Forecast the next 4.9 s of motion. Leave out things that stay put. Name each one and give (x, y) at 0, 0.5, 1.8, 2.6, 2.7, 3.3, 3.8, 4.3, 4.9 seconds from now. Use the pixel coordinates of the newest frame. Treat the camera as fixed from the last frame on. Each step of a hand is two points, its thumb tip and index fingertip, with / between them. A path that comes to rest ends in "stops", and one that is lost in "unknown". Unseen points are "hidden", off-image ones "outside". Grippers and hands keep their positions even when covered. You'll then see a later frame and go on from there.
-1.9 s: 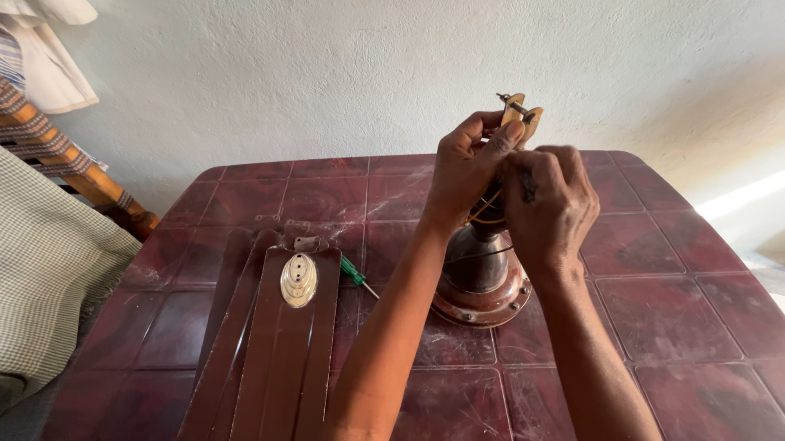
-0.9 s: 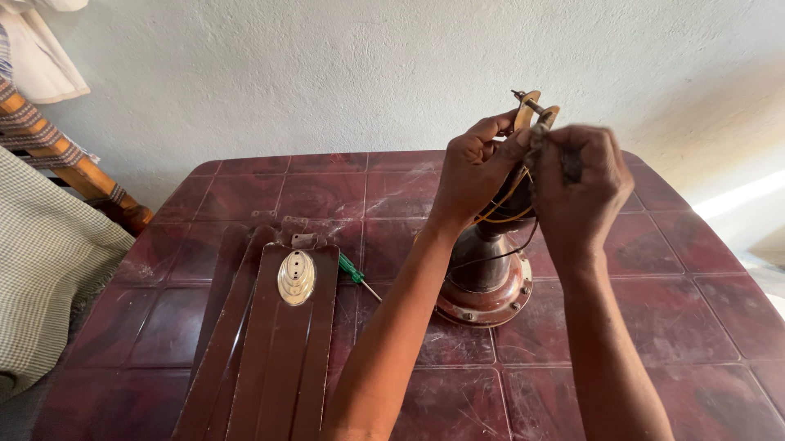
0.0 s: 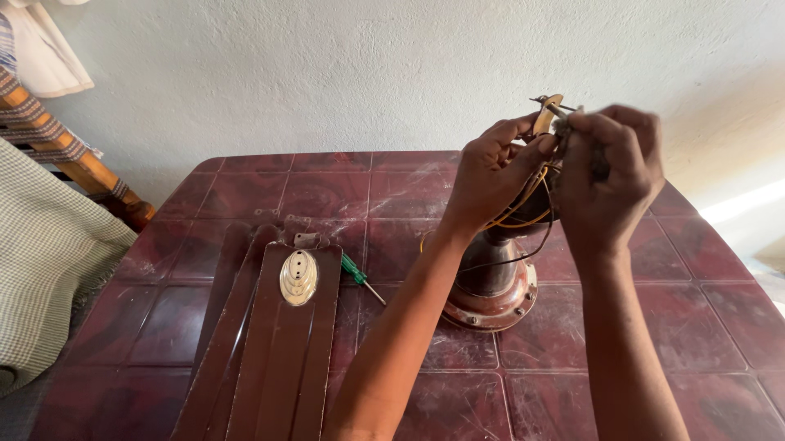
dirty grey cleaning rag: (586, 149) (580, 170) (633, 142) (608, 118) (613, 123) (558, 193) (553, 193) (585, 193) (556, 218)
left hand: (549, 145)/(550, 119) (546, 142)/(546, 119) (535, 153)/(539, 139) (543, 156)/(546, 139) (541, 156)/(545, 139) (537, 143)/(547, 126) (535, 149)/(546, 132) (537, 142)/(542, 122) (534, 140)/(539, 120)
right hand: (583, 122)/(578, 124) (588, 132)/(581, 132) (633, 106)/(629, 105) (579, 101)/(573, 96) (596, 102)/(592, 100) (556, 159)/(558, 154) (559, 153)/(558, 156) (602, 160)/(593, 154) (550, 184)/(540, 179)

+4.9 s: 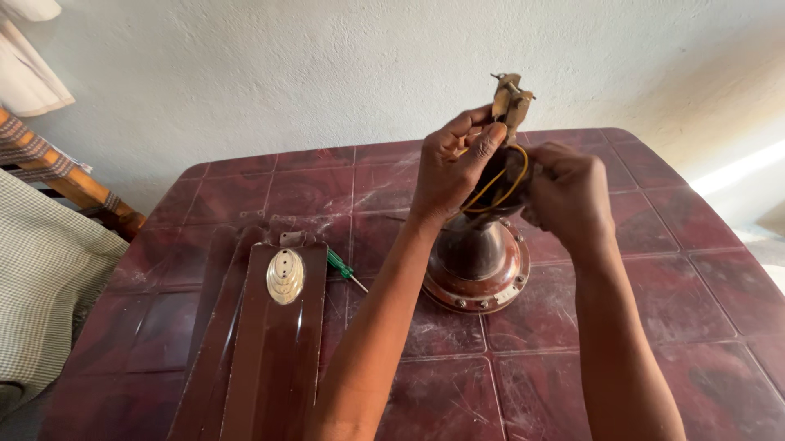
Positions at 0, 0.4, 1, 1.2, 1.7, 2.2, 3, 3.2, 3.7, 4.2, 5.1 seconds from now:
dirty grey cleaning rag: (531, 206) (506, 182) (503, 184) (556, 167) (536, 171) (533, 188) (544, 171) (558, 177) (540, 192) (542, 179) hidden
left hand: (500, 131)/(504, 109) (499, 129)/(503, 109) (504, 131)/(508, 114) (503, 136)/(512, 119) (503, 133)/(509, 113) (510, 136)/(507, 126) (507, 128)/(509, 118) (508, 131)/(511, 122) (511, 127)/(508, 120) (509, 126)/(505, 118) (473, 147)/(489, 118)
right hand: (523, 172)/(513, 168) (514, 175)/(511, 173) (506, 172)/(509, 170) (568, 131)/(557, 125) (507, 150)/(523, 154) (516, 156)/(525, 162) (541, 137)/(542, 130) (544, 128)/(543, 121) (531, 148)/(529, 147) (520, 158)/(534, 157) (496, 132)/(500, 132)

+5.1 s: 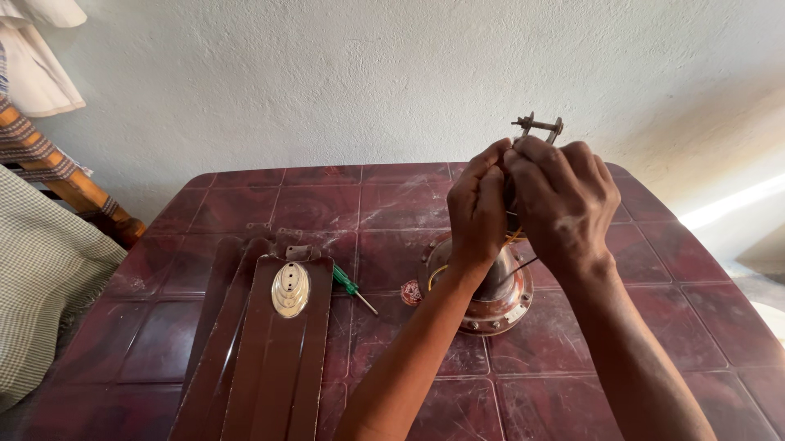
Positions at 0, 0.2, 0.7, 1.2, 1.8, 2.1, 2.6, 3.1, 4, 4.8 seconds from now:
dirty grey cleaning rag: hidden hidden hidden hidden hidden hidden (559, 208) (571, 234) hidden (559, 185)
left hand: (490, 170)/(505, 145) (486, 165)/(506, 144) (479, 163)/(507, 146) (493, 159)/(512, 147) (512, 158)/(514, 148) (522, 161)/(518, 152) (528, 167)/(514, 154) (535, 179)/(509, 137) (540, 168)/(513, 165) (536, 170)/(524, 163)
right hand: (514, 158)/(518, 159) (503, 189)/(504, 187) (503, 183)/(506, 182) (519, 184)/(521, 187) (529, 180)/(528, 184) (526, 185)/(531, 193) (534, 165)/(525, 164) (541, 183)/(534, 193) (555, 176)/(550, 188) (577, 150)/(561, 144)

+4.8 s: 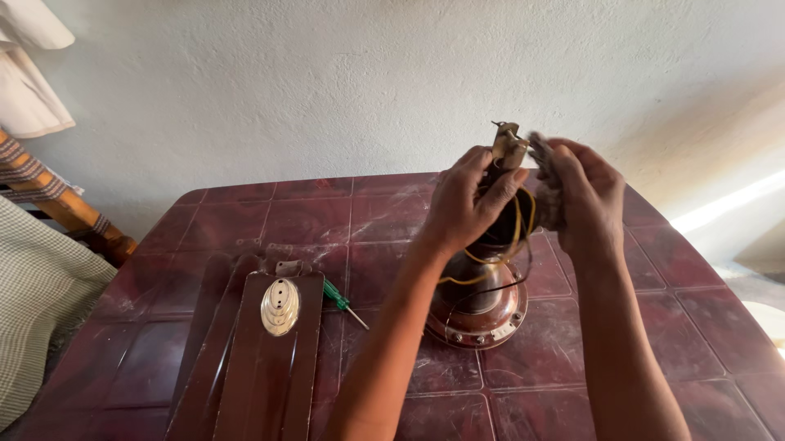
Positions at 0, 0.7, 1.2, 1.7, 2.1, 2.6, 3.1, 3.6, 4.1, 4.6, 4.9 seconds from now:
dirty grey cleaning rag: (547, 190) hidden hidden hidden (526, 191) (525, 171) (525, 151) hidden hidden hidden hidden
left hand: (522, 177)/(511, 169) (518, 165)/(503, 146) (511, 170)/(505, 147) (514, 169)/(510, 168) (512, 168)/(512, 154) (509, 166)/(509, 155) (506, 165)/(503, 155) (509, 165)/(486, 121) (510, 165)/(506, 161) (506, 163)/(502, 163) (506, 164)/(503, 168)
right hand: (563, 155)/(548, 149) (521, 178)/(508, 166) (523, 160)/(516, 161) (521, 179)/(519, 186) (533, 148)/(525, 140) (519, 154)/(506, 156) (525, 155)/(530, 180) (524, 151)/(512, 157) (525, 162)/(523, 184) (513, 183)/(503, 178) (511, 190)/(506, 186)

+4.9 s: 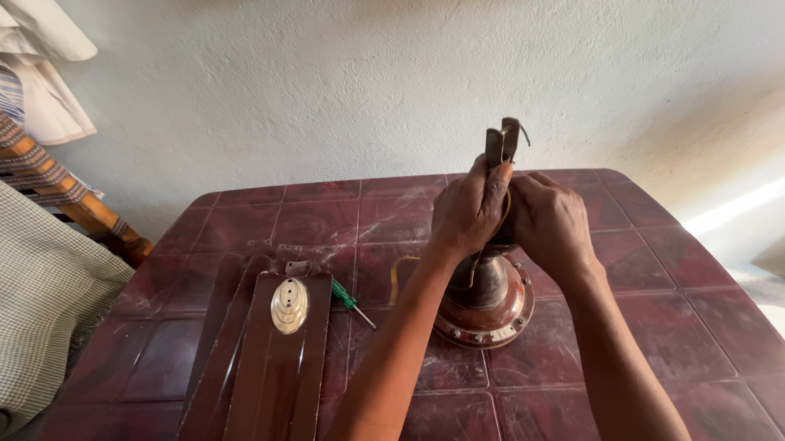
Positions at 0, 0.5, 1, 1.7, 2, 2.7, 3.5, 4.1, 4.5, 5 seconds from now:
dirty grey cleaning rag: hidden (524, 198) (516, 166) (514, 137) (512, 139) (506, 222) (538, 225) (565, 227) (572, 223) (557, 226)
right hand: (511, 192)/(506, 187) (528, 162)/(527, 156) (516, 161)/(520, 149) (509, 164)/(512, 146) (501, 160)/(511, 143) (507, 166)/(508, 161) (507, 168)/(514, 169) (505, 166)/(517, 171) (506, 169)/(514, 168) (513, 164)/(517, 165)

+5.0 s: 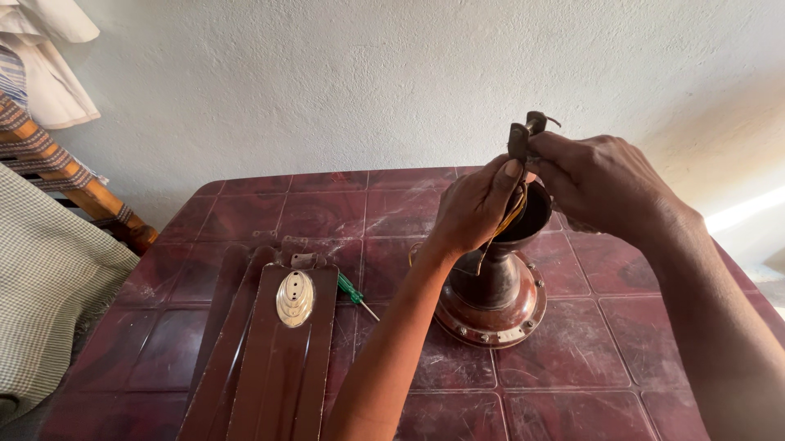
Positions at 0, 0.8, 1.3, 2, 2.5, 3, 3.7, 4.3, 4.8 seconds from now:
dirty grey cleaning rag: (577, 224) (546, 149) (538, 245) (537, 233) (540, 236) (542, 238) (507, 280) (514, 283) (510, 287)
left hand: (513, 163)/(526, 171) (511, 160)/(520, 143) (514, 159)/(524, 149) (526, 166)/(521, 173) (525, 164)/(518, 178) (522, 166)/(519, 179) (506, 271)/(487, 222) (467, 276)/(430, 245) (501, 258)/(485, 244)
right hand: (533, 158)/(536, 159) (544, 171)/(545, 152) (531, 179)/(522, 171) (530, 177)/(525, 173) (520, 196)/(520, 190) (565, 191)/(557, 190) (516, 230)/(497, 243) (521, 232)/(515, 231) (519, 236)/(506, 236)

